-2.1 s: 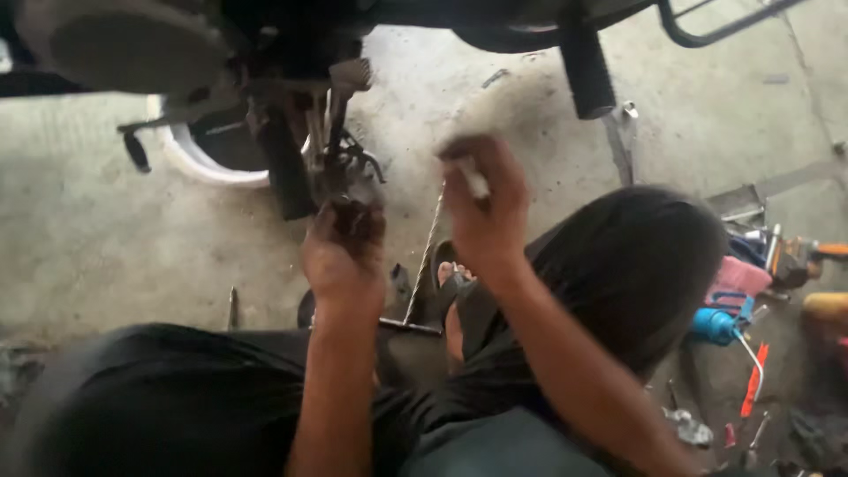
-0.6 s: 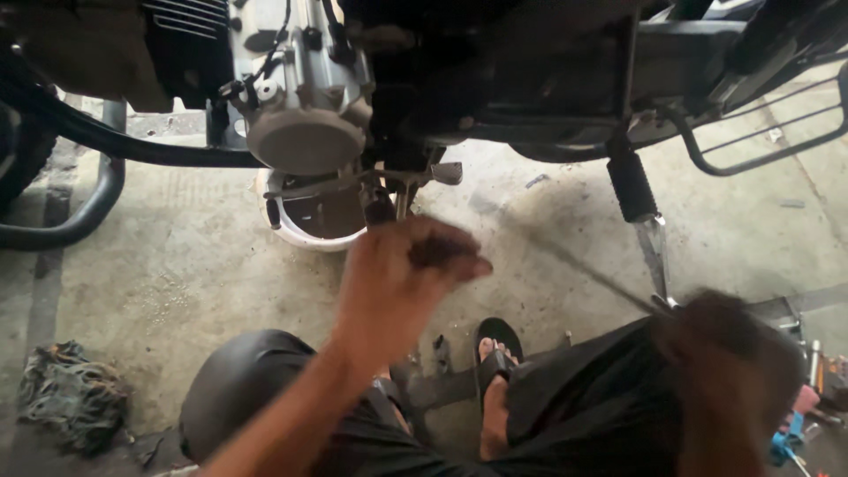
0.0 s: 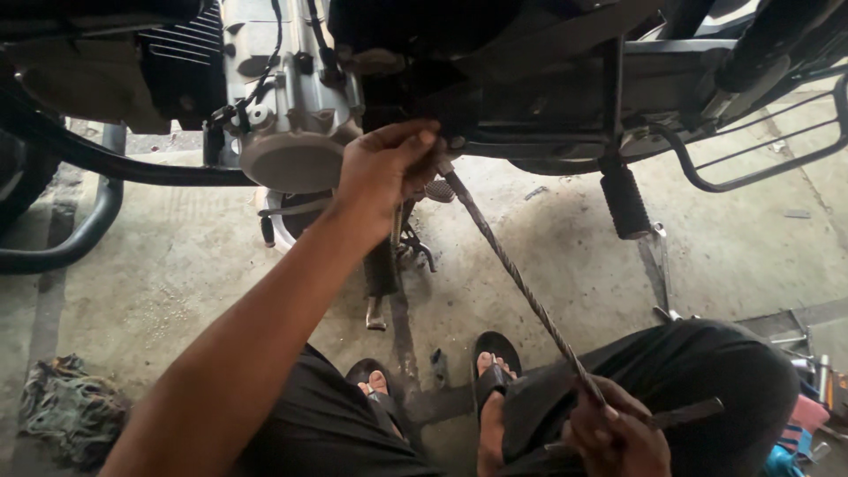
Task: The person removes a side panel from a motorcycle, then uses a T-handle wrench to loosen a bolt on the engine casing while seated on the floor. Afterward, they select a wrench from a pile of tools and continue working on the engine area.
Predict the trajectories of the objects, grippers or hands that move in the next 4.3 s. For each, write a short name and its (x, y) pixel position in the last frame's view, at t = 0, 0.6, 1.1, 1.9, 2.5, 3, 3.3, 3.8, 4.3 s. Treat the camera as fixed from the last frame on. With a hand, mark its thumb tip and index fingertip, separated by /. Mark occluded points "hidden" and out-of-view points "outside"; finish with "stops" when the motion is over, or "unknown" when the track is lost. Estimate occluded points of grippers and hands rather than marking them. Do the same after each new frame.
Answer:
T-handle wrench with twisted shaft: (537, 305) (515, 279) (500, 234) (489, 231) (510, 234) (523, 220) (531, 230) (519, 239) (520, 225)
left hand: (427, 136)/(433, 128) (423, 114)/(424, 106) (426, 75)/(421, 69) (426, 78)/(435, 68) (506, 195)/(521, 196) (516, 192)/(533, 182) (518, 193)/(531, 190) (524, 192)/(523, 196) (529, 163)/(506, 189)
right hand: (615, 410)/(576, 383) (558, 375)/(549, 342) (534, 338)/(524, 304) (516, 362)/(528, 318) (560, 362)/(509, 337) (558, 338)/(533, 305) (542, 384)/(546, 327) outside/(548, 424) (563, 349)/(575, 316)

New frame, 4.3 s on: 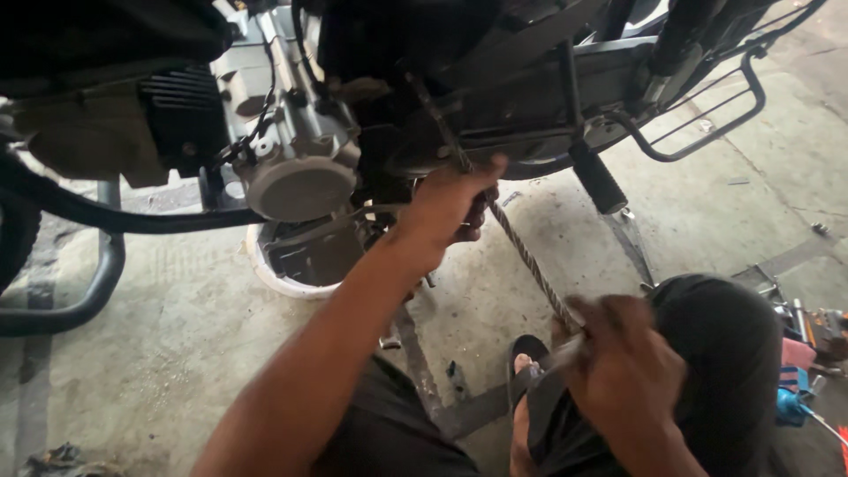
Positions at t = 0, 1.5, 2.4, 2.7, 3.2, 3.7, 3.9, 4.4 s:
T-handle wrench with twisted shaft: (504, 223) (501, 234) (493, 229) (484, 234) (492, 237) (493, 229) (485, 227) (484, 216)
left hand: (501, 166)/(485, 193) (497, 195)/(485, 209) (489, 195)/(488, 203) (491, 199)/(488, 204) (470, 176)/(481, 175) (462, 164)/(468, 162) (455, 161)/(461, 157) (626, 377)/(604, 356)
right hand: (565, 333)/(570, 299) (573, 404)/(599, 366) (560, 390)/(588, 338) (530, 337)/(530, 283) (547, 367)/(547, 303) (537, 326)/(534, 299) (521, 319)/(524, 285) (510, 354)/(501, 303)

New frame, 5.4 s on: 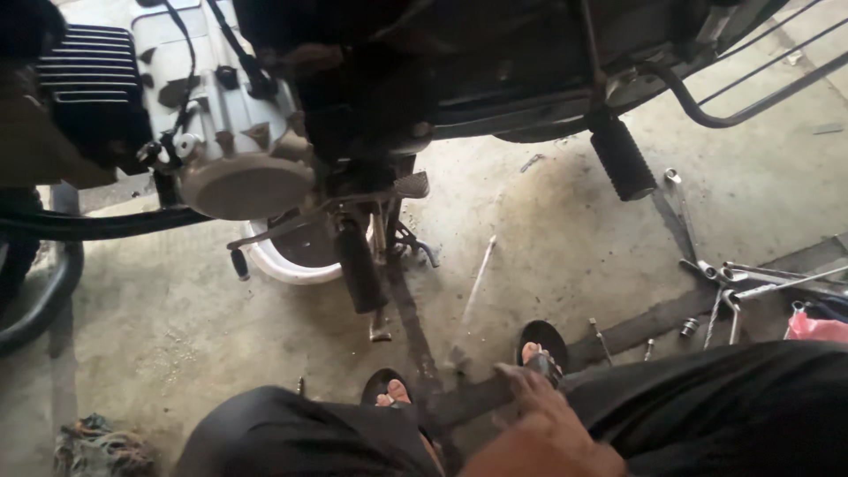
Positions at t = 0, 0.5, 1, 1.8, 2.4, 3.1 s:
T-handle wrench with twisted shaft: (474, 291) (441, 284) stops
left hand: outside/(642, 442) outside/(402, 449) (336, 401)/(320, 351) (399, 319)/(400, 262) (396, 310)/(382, 299) (387, 320)/(380, 301)
right hand: (510, 410)/(502, 378) (595, 330)/(596, 302) (629, 222)/(616, 187) (538, 316)/(522, 307) (538, 338)/(529, 325) (536, 335)/(512, 321)

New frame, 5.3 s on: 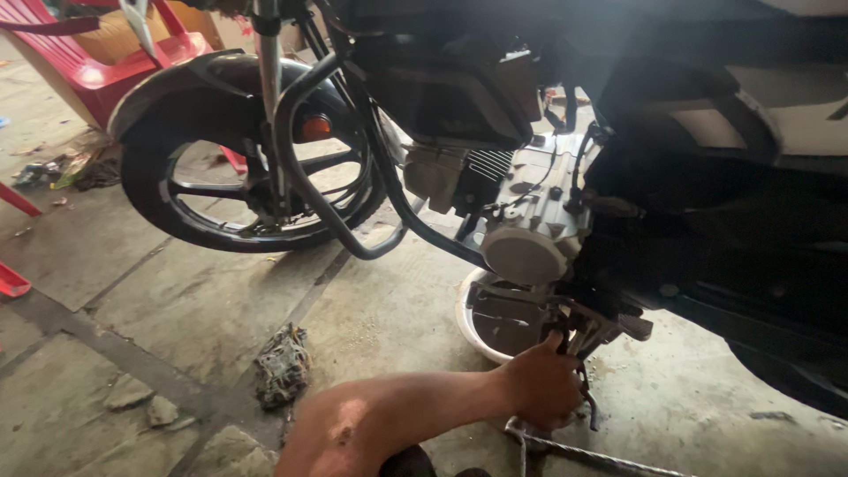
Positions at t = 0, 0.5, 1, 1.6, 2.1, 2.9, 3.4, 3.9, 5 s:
left hand: (565, 420)/(545, 405) (561, 424)/(548, 408) (560, 423)/(546, 408) (621, 367)/(647, 324) (586, 368)/(599, 315) (589, 366)/(602, 316) (588, 363)/(600, 314) (586, 359)/(599, 313) (571, 301)/(565, 253)

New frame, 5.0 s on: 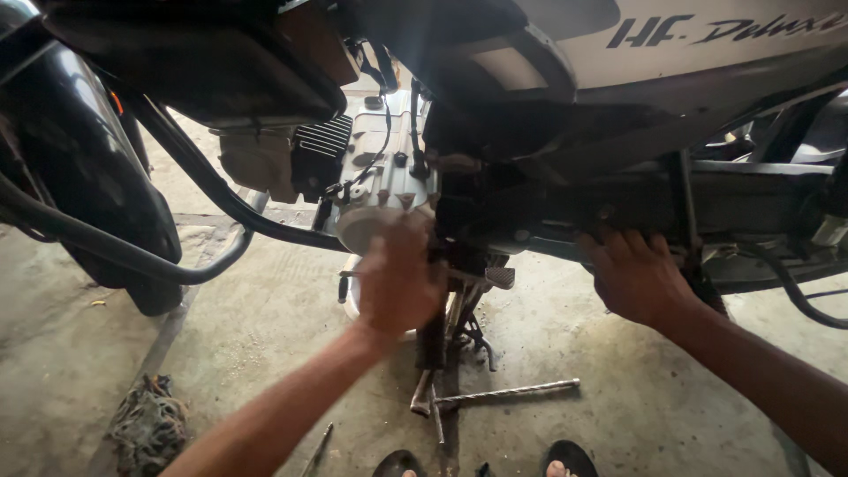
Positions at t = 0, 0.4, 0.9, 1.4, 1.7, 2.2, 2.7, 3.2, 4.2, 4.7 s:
left hand: (438, 265)/(421, 219) (370, 241)/(317, 175) (373, 231)/(329, 167) (340, 218)/(308, 167) (347, 217)/(316, 164) (345, 217)/(315, 165) (402, 226)/(387, 150) (410, 211)/(387, 157) (442, 345)/(438, 305) (444, 345)/(438, 306)

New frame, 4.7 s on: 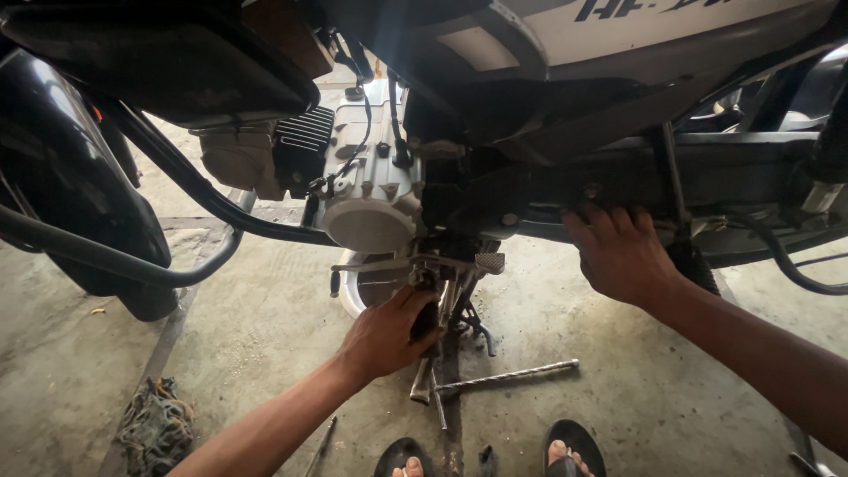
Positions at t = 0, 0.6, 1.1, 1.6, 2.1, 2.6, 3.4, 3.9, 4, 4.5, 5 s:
left hand: (439, 333)/(432, 294) (439, 333)/(431, 294) (439, 333)/(431, 294) (470, 335)/(470, 316) (619, 433)/(625, 415) outside outside outside outside outside (731, 467)/(724, 448)
right hand: (587, 251)/(569, 213) (587, 251)/(570, 212) (587, 249)/(570, 214) (592, 278)/(578, 232) outside outside outside outside outside outside outside

